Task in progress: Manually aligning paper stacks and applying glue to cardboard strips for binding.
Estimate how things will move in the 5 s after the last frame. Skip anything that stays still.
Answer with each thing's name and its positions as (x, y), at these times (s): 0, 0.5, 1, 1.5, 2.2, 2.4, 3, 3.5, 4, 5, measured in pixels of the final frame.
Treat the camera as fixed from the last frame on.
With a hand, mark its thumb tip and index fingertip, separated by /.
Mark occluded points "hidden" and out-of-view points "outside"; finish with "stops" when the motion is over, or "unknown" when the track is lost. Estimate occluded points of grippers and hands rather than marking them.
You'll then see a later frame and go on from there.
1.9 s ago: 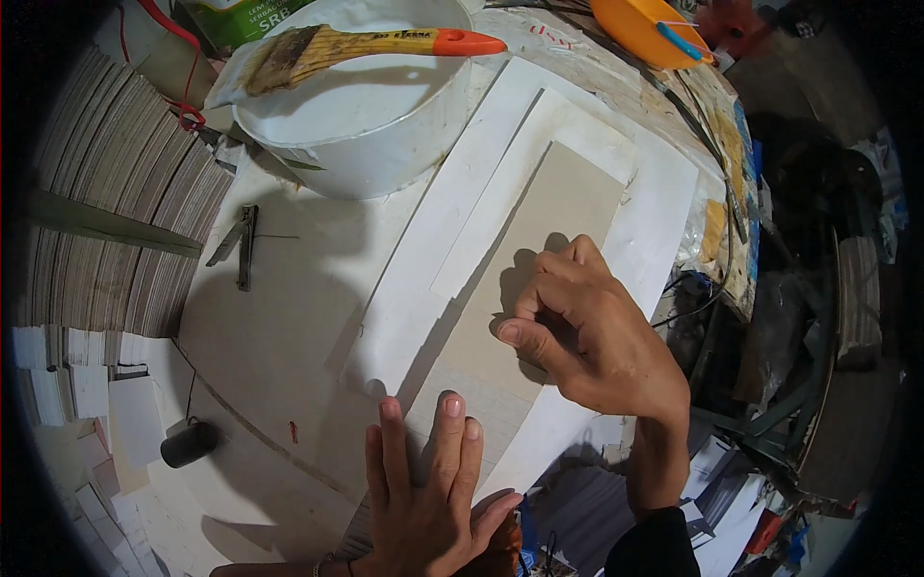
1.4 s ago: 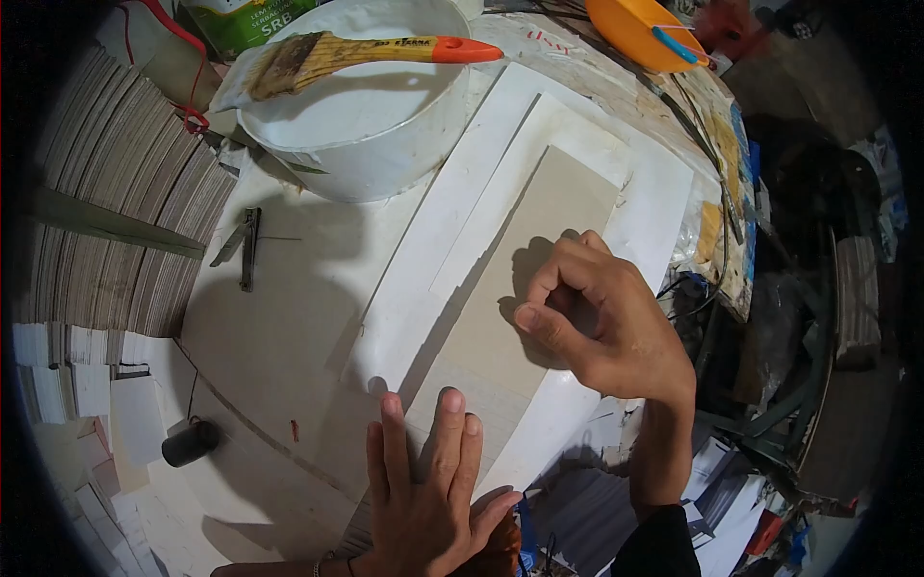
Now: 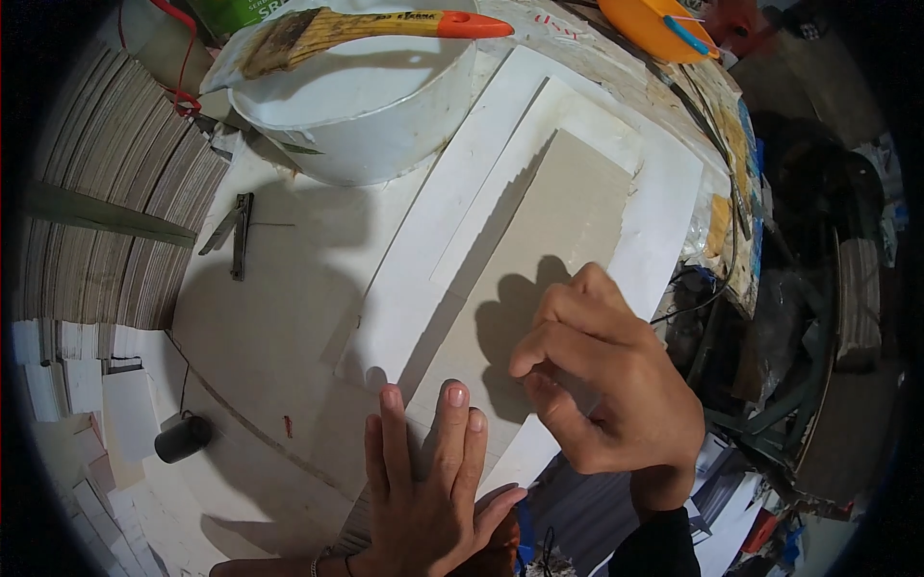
fanned stack of grey cardboard strips: (488, 343) (490, 346) (487, 346) (487, 345) (516, 376) (474, 385) (485, 383) (502, 383) (475, 387) (471, 385)
left hand: (508, 490)/(474, 411) (513, 489)/(454, 408) (518, 490)/(460, 405) (520, 490)/(456, 401) (489, 518)/(412, 284) (329, 380)/(422, 259) (405, 420)/(385, 275) (486, 535)/(422, 452) (473, 517)/(432, 444) (482, 514)/(440, 438)
right hand: (553, 381)/(534, 369) (506, 404)/(527, 375) (511, 387)/(529, 371) (515, 382)/(530, 369) (699, 537)/(711, 373) (620, 570)/(653, 384) (645, 516)/(670, 374) (614, 429)/(621, 370) (514, 442)/(504, 421) (478, 425)/(504, 409)

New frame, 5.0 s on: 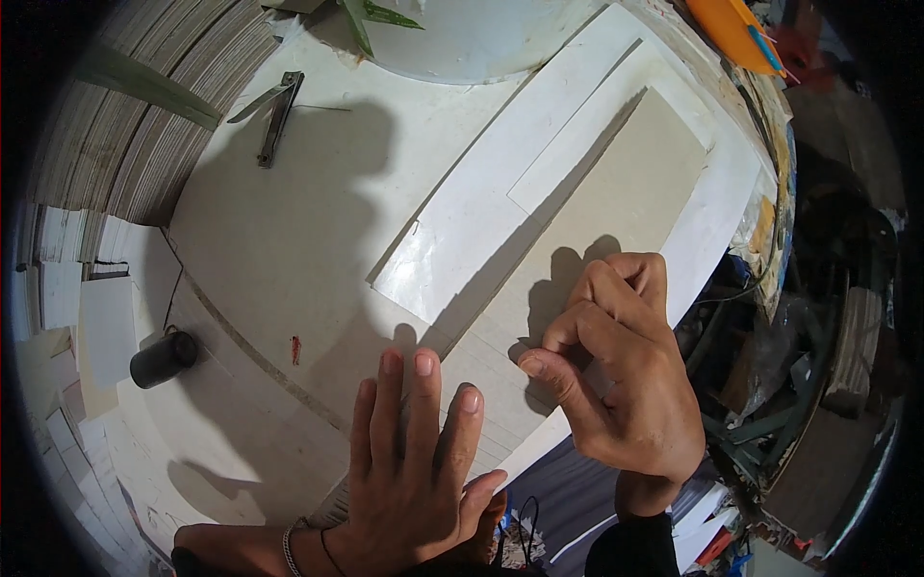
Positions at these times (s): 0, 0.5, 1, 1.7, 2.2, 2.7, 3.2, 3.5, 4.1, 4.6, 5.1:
left hand: (497, 474)/(476, 382) (496, 476)/(465, 385) (498, 473)/(453, 377) (492, 472)/(477, 380) (489, 470)/(491, 387) (492, 470)/(494, 385) (484, 468)/(492, 379) (487, 467)/(446, 372) (502, 469)/(436, 374) (495, 465)/(436, 368) (506, 467)/(419, 363)
right hand: (521, 372)/(554, 357) (533, 414)/(553, 377) (514, 398)/(553, 373) (552, 388)/(570, 355) (544, 364)/(578, 333) (537, 340)/(575, 333) (576, 360)/(579, 349) (553, 409)/(550, 381) (505, 399)/(545, 380) (538, 389)/(547, 375) (531, 391)/(524, 367)

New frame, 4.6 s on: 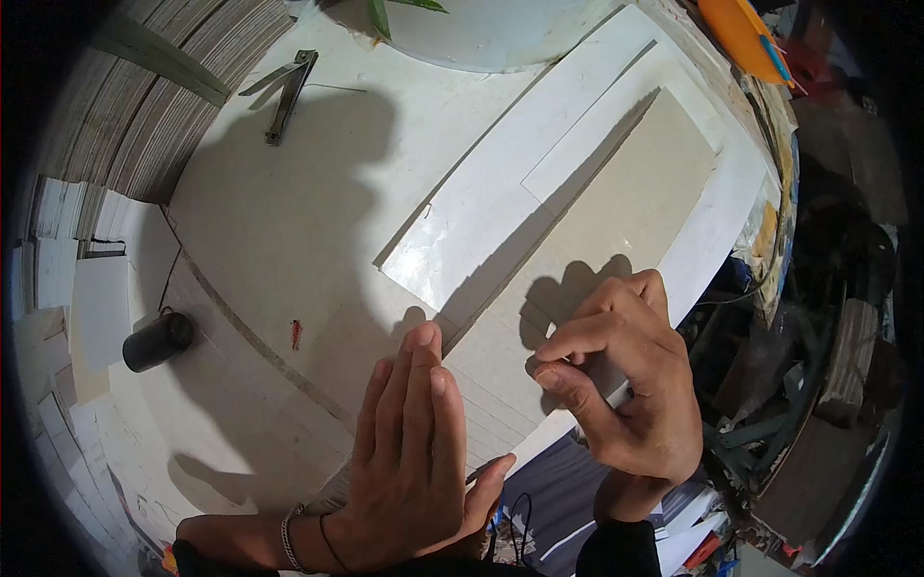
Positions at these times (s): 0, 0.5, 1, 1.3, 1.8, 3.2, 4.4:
left hand: (494, 459)/(440, 356) (505, 461)/(422, 351) (510, 446)/(439, 331) (513, 437)/(449, 326) (515, 436)/(451, 324) (506, 434)/(473, 325) (514, 437)/(468, 325)
right hand: (541, 381)/(551, 367) (534, 383)/(528, 358) (538, 383)/(528, 359) (535, 385)/(526, 358) (535, 386)/(525, 361) (545, 434)/(540, 419) (508, 403)/(536, 388)

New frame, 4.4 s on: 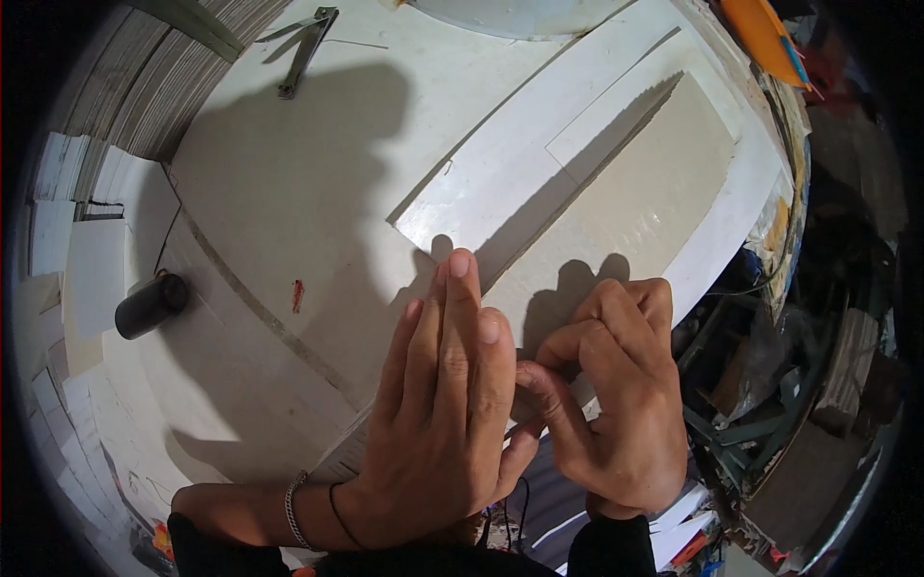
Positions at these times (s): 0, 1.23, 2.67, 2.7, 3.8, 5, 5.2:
fanned stack of grey cardboard strips: (549, 291) (512, 366) (531, 350) (534, 348) (502, 347) (508, 342) (513, 336)
left hand: (524, 416)/(490, 289) (421, 565)/(334, 530) (407, 503)/(381, 468) (407, 503)/(387, 467) (409, 503)/(403, 460) (403, 504)/(390, 458) (406, 504)/(394, 457)
right hand: (521, 380)/(552, 364) (465, 510)/(460, 515) (581, 429)/(560, 405) (588, 429)/(569, 405) (509, 381)/(532, 367) (507, 368)/(541, 360) (514, 358)/(546, 356)

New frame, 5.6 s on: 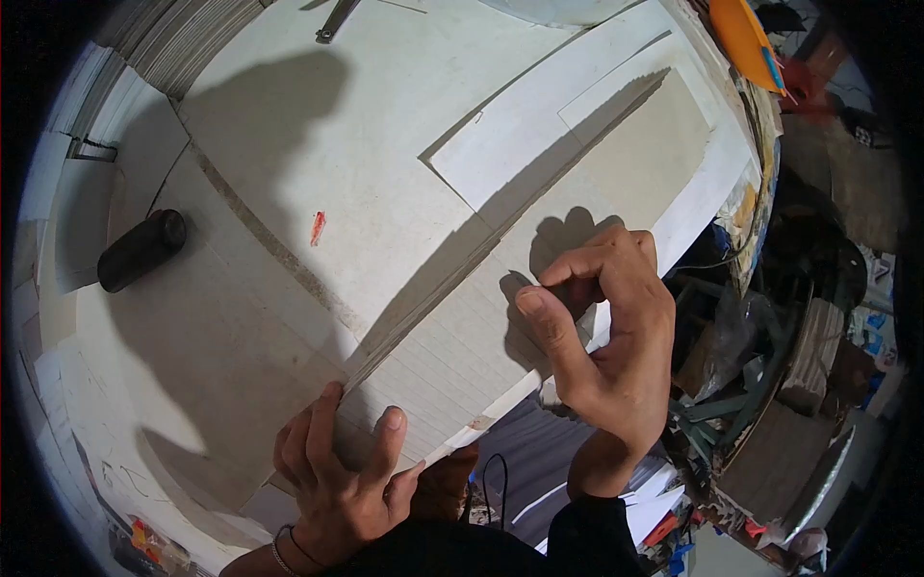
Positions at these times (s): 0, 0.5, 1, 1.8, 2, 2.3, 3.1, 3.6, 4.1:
fanned stack of grey cardboard strips: (513, 281) (504, 278) (509, 290) (494, 306) (508, 310) (496, 315) (483, 310) (495, 309) (494, 309)
left hand: (406, 465)/(394, 411) (407, 464)/(393, 410) (417, 463)/(399, 408) (430, 449)/(369, 391) (437, 451)/(376, 389) (441, 457)/(381, 393) (437, 461)/(368, 393) (434, 449)/(376, 387) (436, 452)/(375, 391)
right hand: (522, 298)/(552, 287) (519, 288)/(548, 284) (541, 301)/(562, 284) (470, 419)/(402, 377) (472, 433)/(466, 402) (462, 409)/(475, 387) (445, 401)/(459, 393) (463, 399)/(453, 388) (483, 406)/(447, 389)

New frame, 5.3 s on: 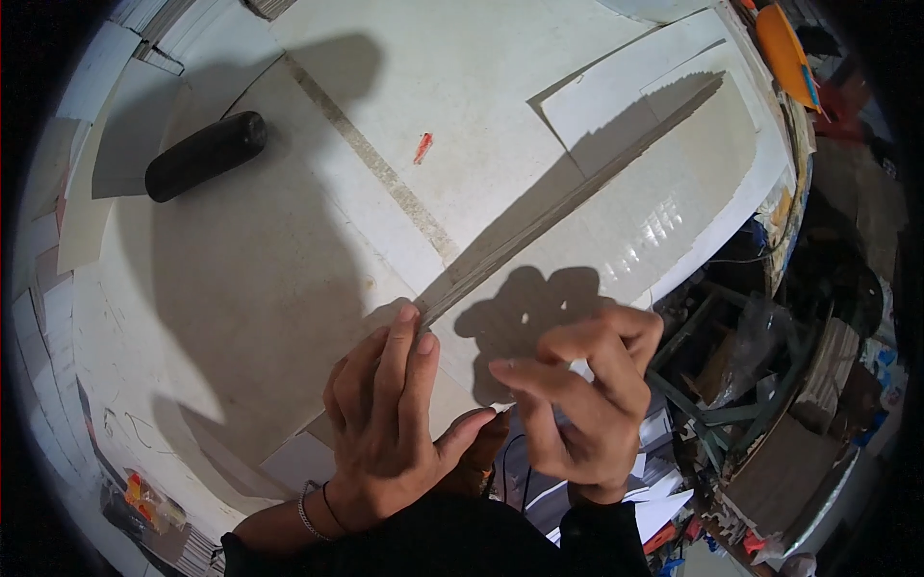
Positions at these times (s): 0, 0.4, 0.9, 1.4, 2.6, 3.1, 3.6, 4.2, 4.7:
fanned stack of grey cardboard strips: (567, 260) (570, 267) (565, 265) (564, 265) (562, 266) (567, 262) (574, 244) (623, 193) (630, 173)
left hand: (483, 410)/(428, 331) (486, 413)/(415, 338) (483, 417)/(408, 340) (483, 416)/(408, 336) (470, 412)/(406, 339) (439, 397)/(393, 319) (429, 412)/(404, 293) (608, 130)/(550, 154) (601, 132)/(549, 146)
right hand: (525, 393)/(505, 365) (514, 394)/(495, 364) (494, 399)/(484, 369) (480, 415)/(474, 378) (477, 416)/(466, 385) (464, 464)/(448, 430) (461, 439)/(443, 393) (464, 414)/(434, 380) outside

